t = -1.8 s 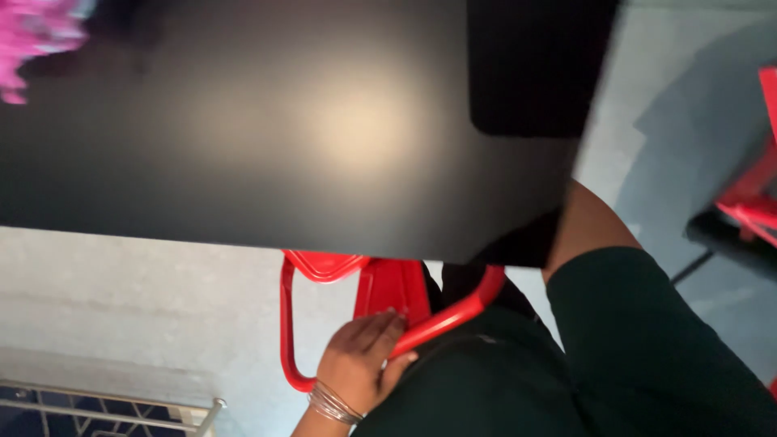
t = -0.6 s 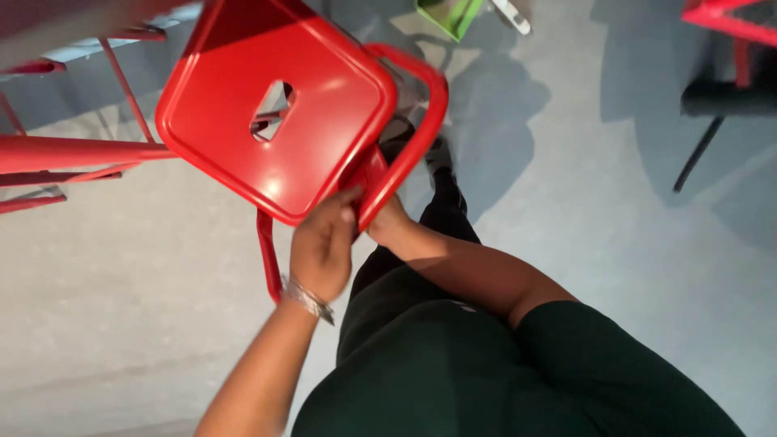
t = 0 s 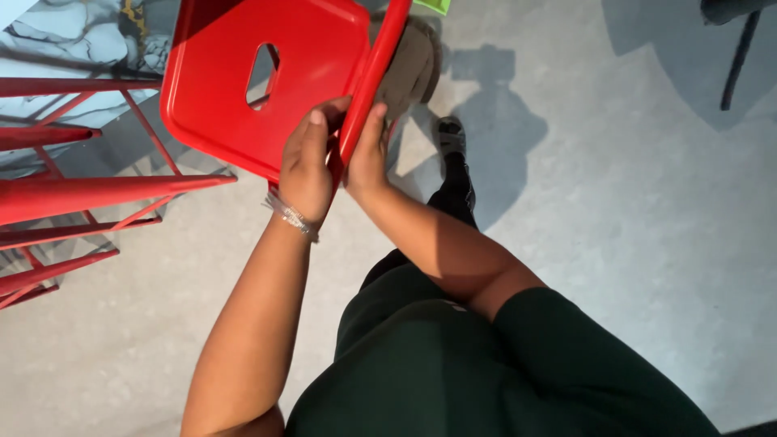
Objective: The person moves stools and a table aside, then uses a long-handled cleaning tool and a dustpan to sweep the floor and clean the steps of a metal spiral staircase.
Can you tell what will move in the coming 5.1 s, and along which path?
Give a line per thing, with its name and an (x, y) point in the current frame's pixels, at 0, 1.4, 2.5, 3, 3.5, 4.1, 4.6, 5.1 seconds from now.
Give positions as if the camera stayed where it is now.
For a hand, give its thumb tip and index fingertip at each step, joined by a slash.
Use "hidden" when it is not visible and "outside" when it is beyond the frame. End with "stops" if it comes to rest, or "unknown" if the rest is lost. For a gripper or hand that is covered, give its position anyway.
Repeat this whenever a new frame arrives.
red metal stool with low backrest: (270, 85) (202, 133) (243, 115) (249, 96) (243, 77) (201, 40) (180, 69) (128, 96)
grey and yellow cleaning cloth: (408, 67) (320, 171) (320, 197) (335, 178) (328, 171) (265, 145) (195, 106) (225, 107)
left hand: (315, 112)/(349, 104) (292, 259)/(256, 215) (333, 163)/(320, 166) (344, 153)/(324, 170) (337, 173)/(320, 171) (291, 127)/(271, 126) (218, 70)/(182, 81) (220, 68)/(194, 74)
right hand: (383, 111)/(343, 116) (316, 263)/(279, 234) (338, 124)/(325, 103) (385, 133)/(370, 94) (374, 136)/(366, 91) (300, 131)/(307, 83) (192, 88)/(192, 55) (144, 45)/(137, 21)

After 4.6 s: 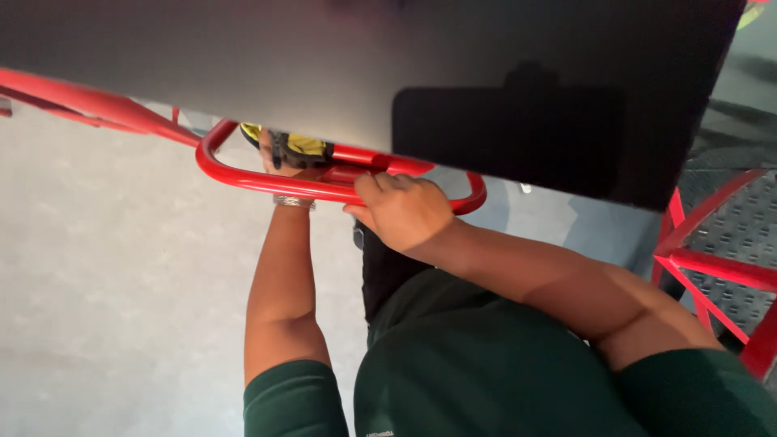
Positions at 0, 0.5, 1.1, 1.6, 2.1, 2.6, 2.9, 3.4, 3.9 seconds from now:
red metal stool with low backrest: (340, 170) (273, 146) (310, 151) (332, 171) (580, 69) stops
grey and yellow cleaning cloth: (289, 146) (315, 169) (347, 197) (445, 177) (540, 157) (656, 70) (634, 107) (589, 123) (570, 147)
green long-handled dustpan: (504, 125) (504, 125) (504, 125) (504, 125) (504, 125) (569, 91) (543, 120) (535, 119) (510, 150)
long-handled broom with white head: (524, 187) (524, 187) (524, 187) (524, 187) (524, 187) (572, 43) (579, 56) (576, 187) (586, 246)
left hand: (334, 141)/(294, 117) (330, 131)/(303, 113) (430, 165)/(414, 142) (472, 173)/(474, 153) (520, 164)/(526, 151) (656, 92)/(651, 22) (635, 105)/(636, 67) (577, 111)/(587, 80) (566, 129)/(563, 107)
right hand: (351, 212)/(373, 194) (348, 165)/(355, 143) (357, 202)/(360, 172) (441, 202)/(437, 196) (629, 141)/(627, 133) (583, 24)/(558, 36) (590, 30)/(565, 50) (584, 208)/(575, 205) (562, 326)/(570, 322)

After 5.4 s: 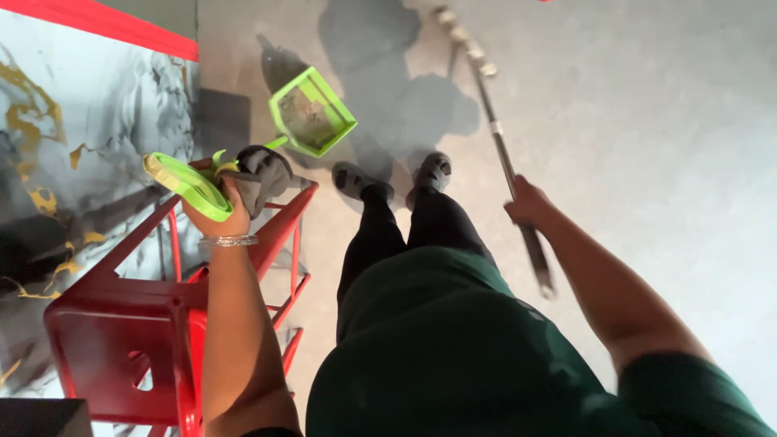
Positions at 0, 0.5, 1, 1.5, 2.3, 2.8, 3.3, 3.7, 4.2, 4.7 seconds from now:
grey and yellow cleaning cloth: (260, 176) (274, 178) (223, 160) (181, 164) (185, 187) (225, 203) (260, 203) (288, 207) (305, 207) (305, 204)
green long-handled dustpan: (311, 114) (326, 114) (261, 108) (193, 85) (166, 124) (191, 148) (208, 177) (228, 195) (238, 204) (249, 203)
long-handled broom with white head: (498, 140) (438, 141) (391, 140) outside outside (243, 48) (223, 47) (231, 67) (255, 94) (266, 89)
left hand: (228, 174)/(210, 163) (237, 179)/(223, 172) (192, 168)/(174, 169) (160, 178)/(142, 177) (167, 201)/(154, 212) (210, 224)/(196, 236) (258, 218)/(241, 244) (294, 214)/(273, 244) (310, 211)/(290, 240) (313, 207)/(290, 235)
right hand: (505, 205)/(512, 182) (486, 201)/(478, 172) (432, 181)/(429, 159) (437, 30)/(444, 10) (329, 50)/(307, 10) (317, 41)/(285, 25) (286, 10)/(261, 5) (278, 24)/(258, 28) (287, 43)/(269, 52) (302, 42)/(286, 47)

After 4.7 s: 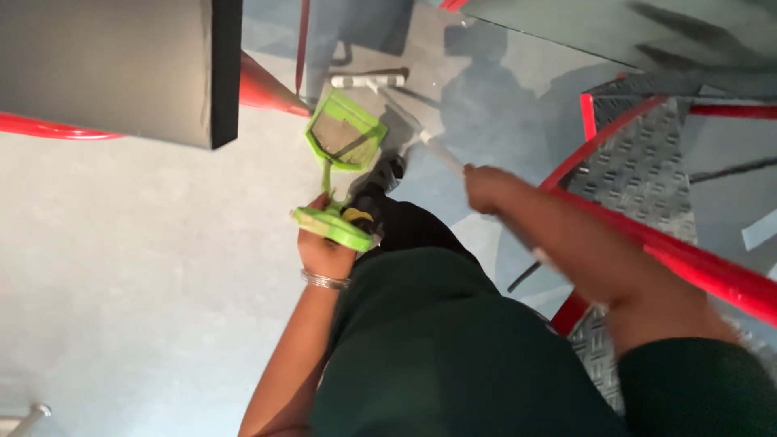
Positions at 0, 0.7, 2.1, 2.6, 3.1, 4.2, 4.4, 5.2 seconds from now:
grey and yellow cleaning cloth: (362, 216) (323, 258) (313, 299) (305, 288) (288, 294) (255, 307) (250, 317) (220, 330)
green long-handled dustpan: (346, 132) (305, 191) (311, 234) (307, 240) (283, 251) (270, 270) (260, 275) (246, 282)
long-handled broom with white head: (444, 153) (444, 184) (462, 153) (436, 223) (372, 262) (408, 289) (437, 255) (379, 256)
left hand: (359, 224)/(326, 196) (326, 267)/(303, 232) (311, 299)/(291, 274) (300, 286)/(284, 261) (283, 288)/(270, 261) (251, 299)/(244, 271) (245, 306)/(236, 279) (210, 323)/(199, 298)
right hand: (477, 192)/(471, 168) (465, 224)/(464, 204) (472, 198)/(479, 171) (465, 269)/(462, 247) (391, 315)/(392, 276) (420, 345)/(432, 330) (437, 299)/(447, 290) (386, 305)/(393, 272)

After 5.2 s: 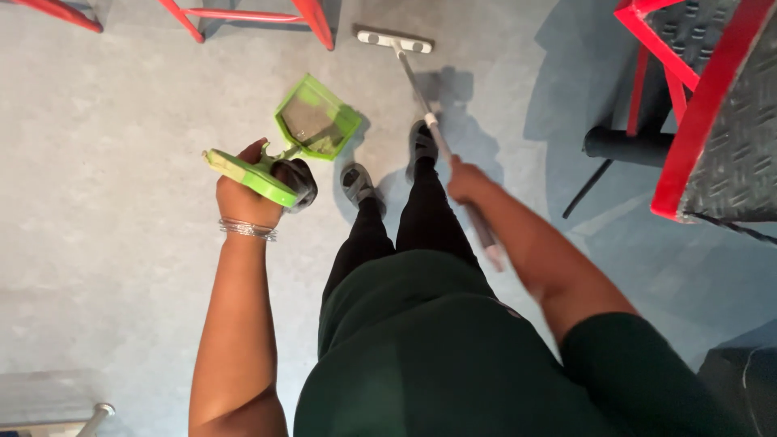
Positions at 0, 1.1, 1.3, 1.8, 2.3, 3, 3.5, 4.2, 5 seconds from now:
grey and yellow cleaning cloth: (295, 182) (311, 184) (325, 179) (307, 180) (337, 175) (411, 207) (446, 205) (449, 210) (476, 238)
green long-handled dustpan: (317, 119) (333, 117) (346, 119) (345, 118) (371, 123) (482, 197) (498, 224) (494, 220) (513, 251)
long-handled broom with white head: (439, 140) (497, 164) (469, 165) (480, 192) (428, 212) (470, 265) (485, 286) (487, 274) (482, 319)
left hand: (284, 172)/(267, 142) (300, 173)/(289, 140) (316, 163)/(309, 131) (297, 168)/(291, 134) (331, 158)/(325, 127) (417, 185)/(417, 156) (461, 186)/(464, 161) (467, 197)/(478, 168) (498, 224)/(513, 201)
right hand: (456, 192)/(456, 158) (498, 211)/(509, 187) (465, 209)/(472, 194) (492, 250)/(498, 224) (439, 251)/(436, 238) (460, 304)/(462, 286) (454, 316)/(464, 307) (456, 299)/(466, 294) (451, 339)/(457, 334)

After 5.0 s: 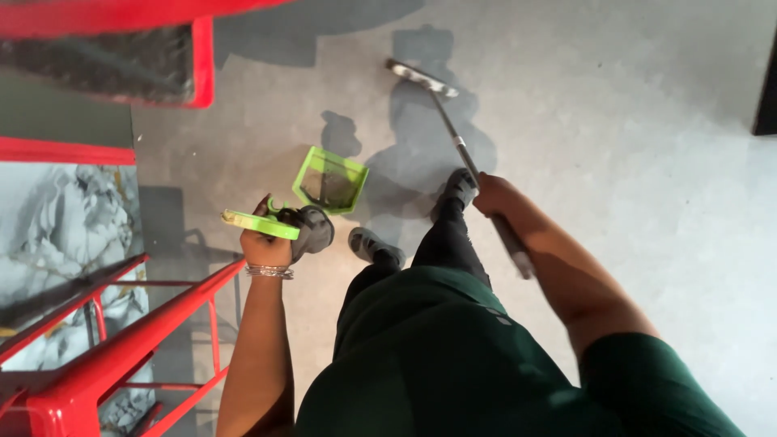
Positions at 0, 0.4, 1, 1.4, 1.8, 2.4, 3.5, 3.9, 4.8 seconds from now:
grey and yellow cleaning cloth: (308, 229) (355, 180) (421, 119) (416, 85) (454, 1) outside outside outside outside
green long-handled dustpan: (330, 182) (396, 143) (477, 80) (494, 51) outside outside outside outside outside
long-handled broom with white head: (466, 158) (473, 178) (524, 129) (585, 109) (589, 41) outside outside outside outside
left hand: (288, 214)/(269, 195) (335, 158)/(317, 145) (398, 93)/(384, 80) (387, 57)/(383, 43) outside outside outside outside outside
right hand: (481, 200)/(483, 186) (496, 211)/(491, 207) (530, 174)/(532, 154) (597, 153)/(595, 138) (589, 94)/(593, 67) outside outside outside outside

